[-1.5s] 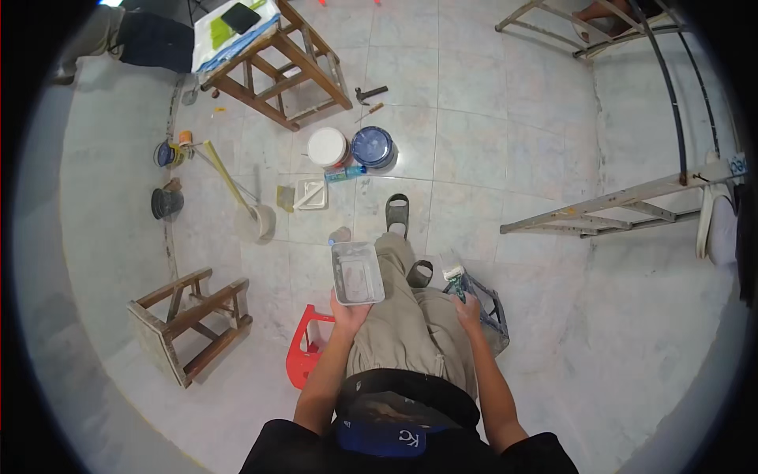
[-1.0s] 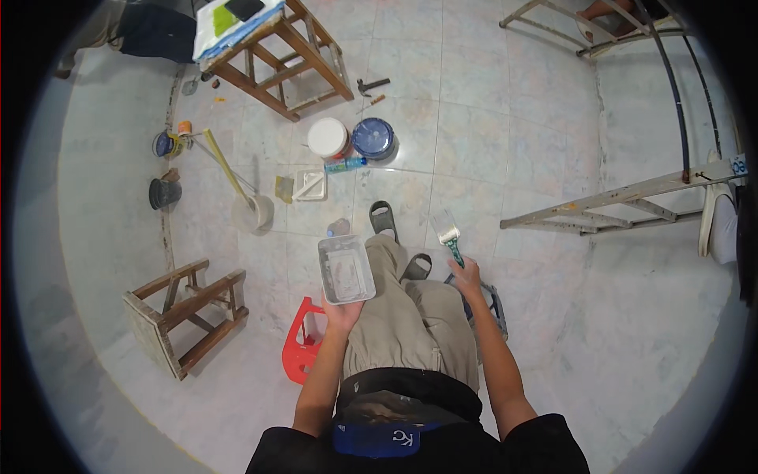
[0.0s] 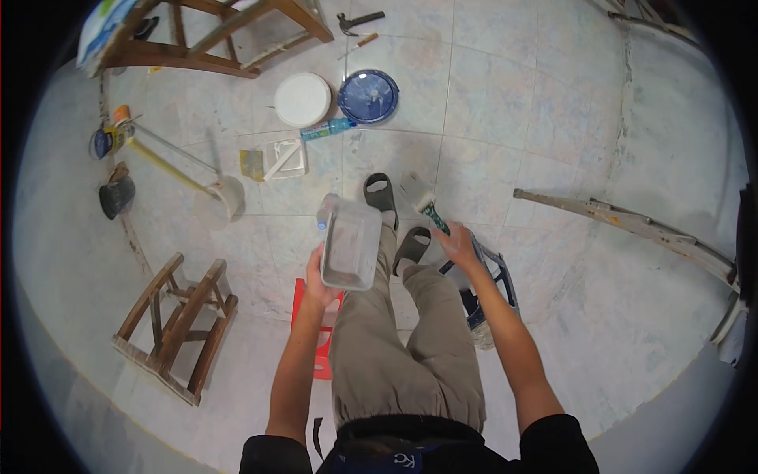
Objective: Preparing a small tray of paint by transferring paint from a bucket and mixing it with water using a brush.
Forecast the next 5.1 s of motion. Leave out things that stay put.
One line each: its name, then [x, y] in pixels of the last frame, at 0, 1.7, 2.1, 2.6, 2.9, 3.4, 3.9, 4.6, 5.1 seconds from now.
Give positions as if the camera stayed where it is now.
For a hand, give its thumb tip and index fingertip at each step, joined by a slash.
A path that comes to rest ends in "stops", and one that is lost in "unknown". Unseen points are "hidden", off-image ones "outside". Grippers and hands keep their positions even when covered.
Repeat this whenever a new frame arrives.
clear rectangular plastic tray: [352, 244] [351, 160] [371, 152] stops
green-handled paintbrush: [429, 210] [380, 142] [382, 146] [365, 159] [351, 171] stops
left hand: [319, 245]/[341, 234] [316, 150]/[318, 154] [336, 150]/[329, 147] [364, 186]/[359, 171] [357, 185]/[349, 175] [339, 180]/[334, 176] [349, 177]/[345, 173] [347, 182]/[338, 175] [345, 178]/[335, 172]
right hand: [431, 228]/[438, 227] [392, 150]/[393, 142] [390, 153]/[398, 145] [374, 177]/[374, 173] [365, 186]/[354, 180] [392, 150]/[390, 145] [395, 147]/[387, 143] [396, 142]/[390, 135] [394, 142]/[390, 134]

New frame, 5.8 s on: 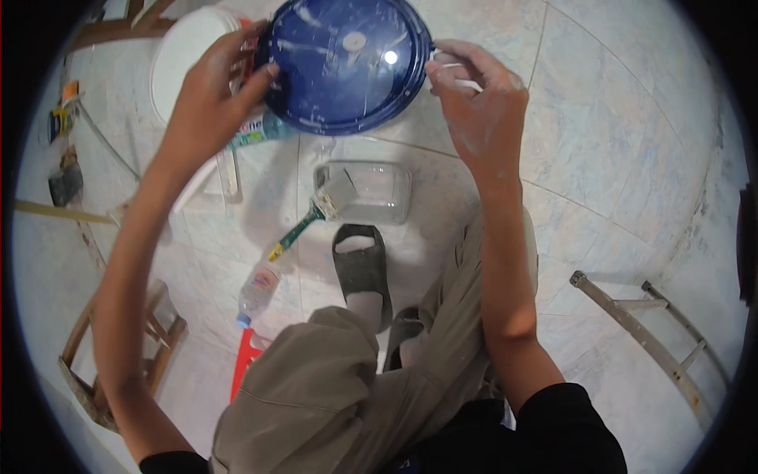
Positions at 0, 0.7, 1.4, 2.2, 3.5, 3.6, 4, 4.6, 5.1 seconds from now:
blue bucket lid: [346, 60] [340, 63] [440, 58] [493, 106] [480, 71] stops
left hand: [271, 67]/[265, 24] [260, 42]/[260, 33] [357, 41]/[345, 35] [442, 179]/[452, 180] [303, 150]/[301, 154] [291, 129]/[293, 133] [289, 110]/[296, 100] [270, 72]/[298, 70] [279, 72]/[313, 76]
right hand: [433, 65]/[442, 49] [417, 72]/[427, 42] [541, 68]/[550, 49] [570, 87]/[562, 78] [451, 68]/[443, 55] [450, 66]/[443, 49] [431, 66]/[429, 36] [432, 72]/[426, 44] [429, 73]/[422, 40]

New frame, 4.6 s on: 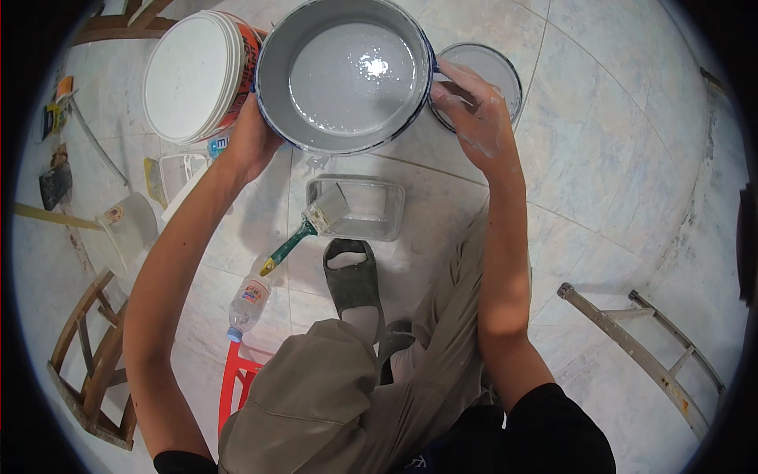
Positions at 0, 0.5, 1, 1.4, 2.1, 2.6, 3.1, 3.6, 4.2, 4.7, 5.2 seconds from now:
blue-rimmed bucket of grey paint: [345, 75] [348, 80] [352, 80] [350, 82] [357, 91] [357, 90] [361, 86] [357, 87] [358, 96] [360, 99] [365, 97]
left hand: [267, 81]/[295, 80] [277, 82]/[311, 87] [263, 64]/[300, 62] [284, 56]/[310, 60] [293, 56]/[318, 60] [285, 48]/[307, 54] [277, 21]/[310, 17] [280, 42]/[308, 46] [295, 53]/[320, 64] [290, 49]/[313, 60] [280, 38]/[308, 44]
right hand: [433, 91]/[428, 61] [431, 91]/[425, 57] [444, 81]/[436, 55] [440, 86]/[430, 59] [448, 94]/[433, 78] [461, 77]/[437, 72] [475, 68]/[446, 59] [466, 69]/[437, 55] [481, 68]/[432, 68] [480, 64]/[436, 63] [479, 66]/[440, 39]

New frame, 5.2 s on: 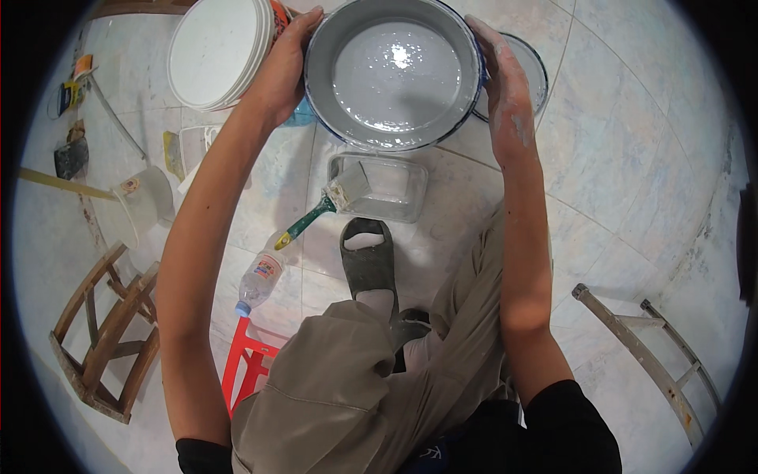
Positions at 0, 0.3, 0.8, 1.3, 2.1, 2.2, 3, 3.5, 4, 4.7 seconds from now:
blue Mizone bottle: [296, 115] [296, 115] [273, 115] [253, 133] [281, 139] [281, 140] [245, 127] [245, 133] [228, 130] [213, 135]
left hand: [310, 10]/[338, 19] [323, 12]/[343, 24] [305, 116]/[305, 91] [258, 155]/[250, 114] [289, 157]/[265, 120] [290, 158]/[266, 122] [251, 138]/[224, 106] [239, 148]/[216, 121] [233, 140]/[199, 121] [294, 44]/[321, 44]

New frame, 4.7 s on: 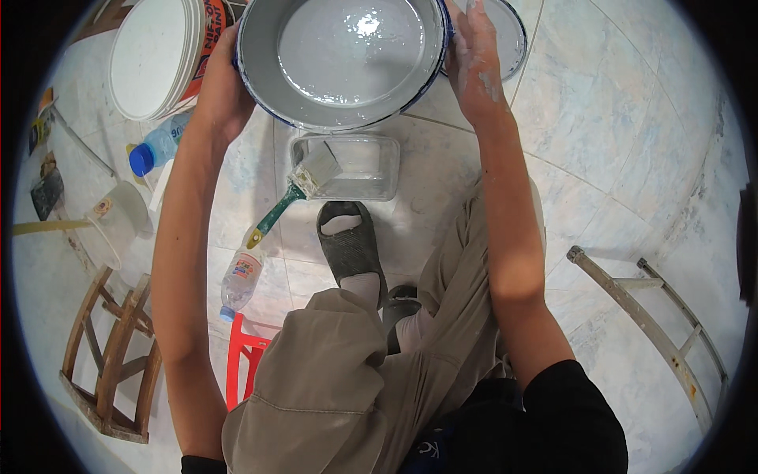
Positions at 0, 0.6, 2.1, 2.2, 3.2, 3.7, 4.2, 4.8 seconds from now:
blue-rimmed bucket of grey paint: [343, 45] [345, 45] [347, 55] [343, 57] [335, 26] [338, 26] [332, 20] [320, 41]
left hand: [235, 31]/[267, 26] outside outside outside [218, 45]/[249, 36] [250, 44]/[275, 38] [247, 7]/outside [233, 28]/[261, 4]
right hand: [467, 6]/outside [471, 3]/outside outside outside outside outside outside [432, 19]/outside

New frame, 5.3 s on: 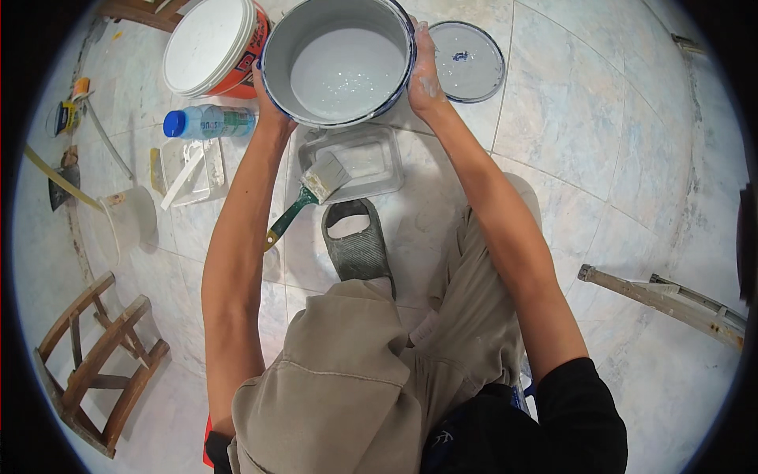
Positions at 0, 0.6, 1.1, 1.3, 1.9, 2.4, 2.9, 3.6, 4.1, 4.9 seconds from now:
blue-rimmed bucket of grey paint: [339, 62] [354, 44] [343, 35] [354, 28] [348, 18] [348, 18] [343, 17] [337, 40] [332, 62] [331, 63]
left hand: [259, 55]/[296, 37] [269, 39]/[306, 22] [257, 29]/[288, 18] [260, 33]/[287, 23] [219, 102]/[247, 86] outside outside outside outside outside
right hand: [416, 28]/[382, 17] [432, 19]/outside outside outside outside [419, 39]/[391, 67] [362, 87]/[375, 71] [406, 65]/[378, 61] [407, 69]/[377, 66] [401, 130]/[413, 146]

